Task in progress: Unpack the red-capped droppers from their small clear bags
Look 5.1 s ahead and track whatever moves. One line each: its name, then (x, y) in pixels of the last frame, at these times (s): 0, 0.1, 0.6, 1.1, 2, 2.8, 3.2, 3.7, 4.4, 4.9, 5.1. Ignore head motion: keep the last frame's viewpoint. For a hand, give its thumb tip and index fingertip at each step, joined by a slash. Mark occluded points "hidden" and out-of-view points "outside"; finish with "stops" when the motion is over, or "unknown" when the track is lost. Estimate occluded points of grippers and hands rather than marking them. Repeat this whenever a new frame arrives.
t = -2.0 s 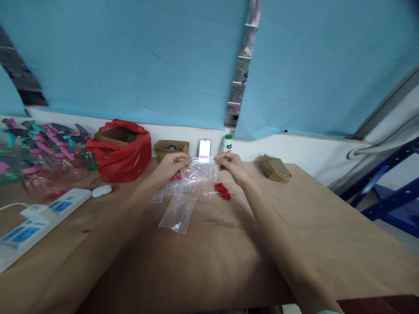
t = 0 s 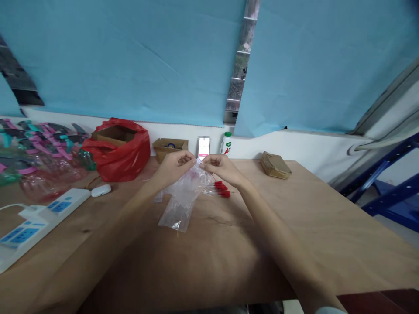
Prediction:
small clear zip bag: (191, 182) (191, 183) (193, 183) (196, 182) (196, 180) (195, 177) (195, 174) (196, 172) (195, 179) stops
left hand: (198, 161)/(196, 163) (200, 162)/(198, 165) (200, 162)/(198, 166) (200, 160)/(199, 164) (198, 159)/(196, 160) (199, 161)/(198, 162) (195, 157)/(194, 159) (193, 154)/(190, 157) (197, 162)/(196, 165) stops
right hand: (201, 167)/(201, 168) (200, 167)/(201, 168) (198, 168)/(201, 169) (200, 165)/(203, 165) (201, 163)/(204, 164) (200, 164)/(202, 164) (203, 160)/(206, 161) (207, 155)/(208, 158) (198, 163)/(200, 164) stops

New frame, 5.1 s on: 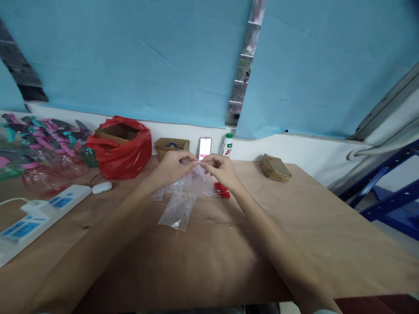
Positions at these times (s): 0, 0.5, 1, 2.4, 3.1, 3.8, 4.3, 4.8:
small clear zip bag: (197, 179) (198, 178) (196, 179) (193, 185) (187, 183) (174, 208) (170, 212) (167, 213)
left hand: (199, 161)/(198, 165) (198, 162)/(198, 165) (199, 162)/(199, 164) (201, 166)/(201, 166) (191, 161)/(192, 163) (174, 173)/(172, 172) (161, 179)/(158, 176) (163, 172)/(160, 168)
right hand: (200, 163)/(202, 164) (200, 163)/(202, 164) (202, 163)/(203, 164) (199, 165)/(202, 169) (197, 172)/(199, 177) (193, 195)/(188, 194) (187, 198)/(183, 197) (185, 197)/(182, 194)

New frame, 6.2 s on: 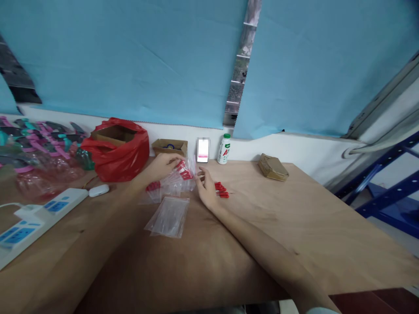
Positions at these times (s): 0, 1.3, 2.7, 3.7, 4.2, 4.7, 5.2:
small clear zip bag: (180, 172) (190, 182) (192, 179) (195, 168) stops
bunch of red-capped droppers: (181, 168) (192, 182) (192, 179) (197, 165) (198, 164) stops
left hand: (180, 160)/(185, 160) (196, 173)/(191, 178) (192, 165)/(188, 171) (194, 171)/(194, 162) (195, 168)/(195, 162) (195, 167)/(197, 163) (196, 166)/(199, 165)
right hand: (197, 177)/(197, 170) (197, 173)/(199, 177) (204, 176)/(189, 166) (207, 168)/(203, 157) (203, 167)/(200, 155) (202, 167)/(199, 159) (201, 168)/(201, 161)

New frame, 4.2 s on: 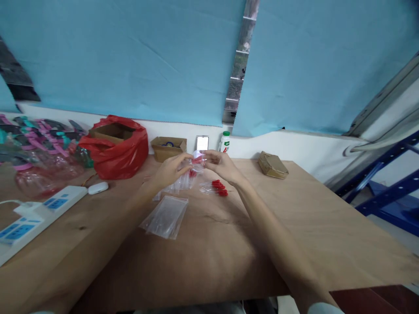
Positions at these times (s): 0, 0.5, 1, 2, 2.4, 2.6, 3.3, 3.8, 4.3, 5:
small clear zip bag: (194, 165) (195, 165) (195, 165) (199, 170) (198, 170) (197, 170) (185, 161) (189, 164) (190, 163) (196, 159)
bunch of red-capped droppers: (196, 162) (197, 162) (198, 162) (208, 173) (209, 172) (208, 172) (215, 180) (212, 184) stops
left hand: (193, 166)/(193, 160) (193, 165)/(196, 161) (194, 164)/(197, 163) (196, 170)/(196, 168) (196, 169)/(196, 167) (198, 170)/(197, 168) (180, 158)/(180, 156) (185, 161)/(185, 159) (183, 157)/(186, 158) (195, 164)/(193, 162)
right hand: (201, 165)/(198, 153) (199, 164)/(197, 157) (199, 166)/(199, 159) (209, 171)/(213, 167) (209, 168)/(212, 163) (208, 167)/(211, 164) (220, 181)/(221, 176) (222, 189)/(222, 184) (220, 185)/(221, 183) (211, 168)/(209, 160)

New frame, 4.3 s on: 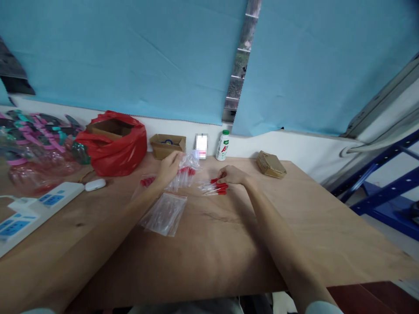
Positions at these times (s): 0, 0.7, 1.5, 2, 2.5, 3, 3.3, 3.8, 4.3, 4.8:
small clear zip bag: (189, 161) (195, 157) (200, 156) (196, 170) (198, 162) (195, 174) (188, 180) (184, 179) (183, 180) (180, 183)
left hand: (182, 155)/(185, 156) (194, 162)/(192, 160) (189, 155)/(187, 159) (188, 161)/(186, 164) (186, 170)/(182, 172) (192, 158)/(191, 148) (198, 164)/(196, 165) (195, 162)/(193, 164) (194, 165)/(194, 166) (193, 167)/(191, 170)
right hand: (218, 184)/(219, 181) (210, 167)/(208, 158) (217, 156)/(219, 159) (211, 158)/(211, 161) (215, 153)/(216, 155) (202, 162)/(203, 163) (197, 164)/(200, 163) (200, 174)/(194, 164) (195, 170)/(197, 167) (191, 170)/(194, 173)

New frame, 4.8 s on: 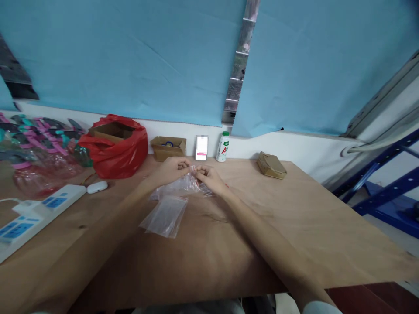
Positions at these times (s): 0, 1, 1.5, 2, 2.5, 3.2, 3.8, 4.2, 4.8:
small clear zip bag: (181, 185) (181, 188) (181, 195) (180, 200) (180, 197) stops
left hand: (193, 169)/(192, 171) (196, 174)/(195, 177) (187, 187)/(187, 187) (183, 190)/(184, 190) (182, 185)/(182, 183) (189, 184)/(187, 184) (187, 179)/(184, 183) (191, 183)/(188, 185) (190, 181)/(187, 185)
right hand: (191, 172)/(194, 175) (195, 179)/(194, 183) (190, 191)/(189, 192) (188, 195)/(187, 197) (191, 191)/(189, 192) (193, 185)/(193, 189) stops

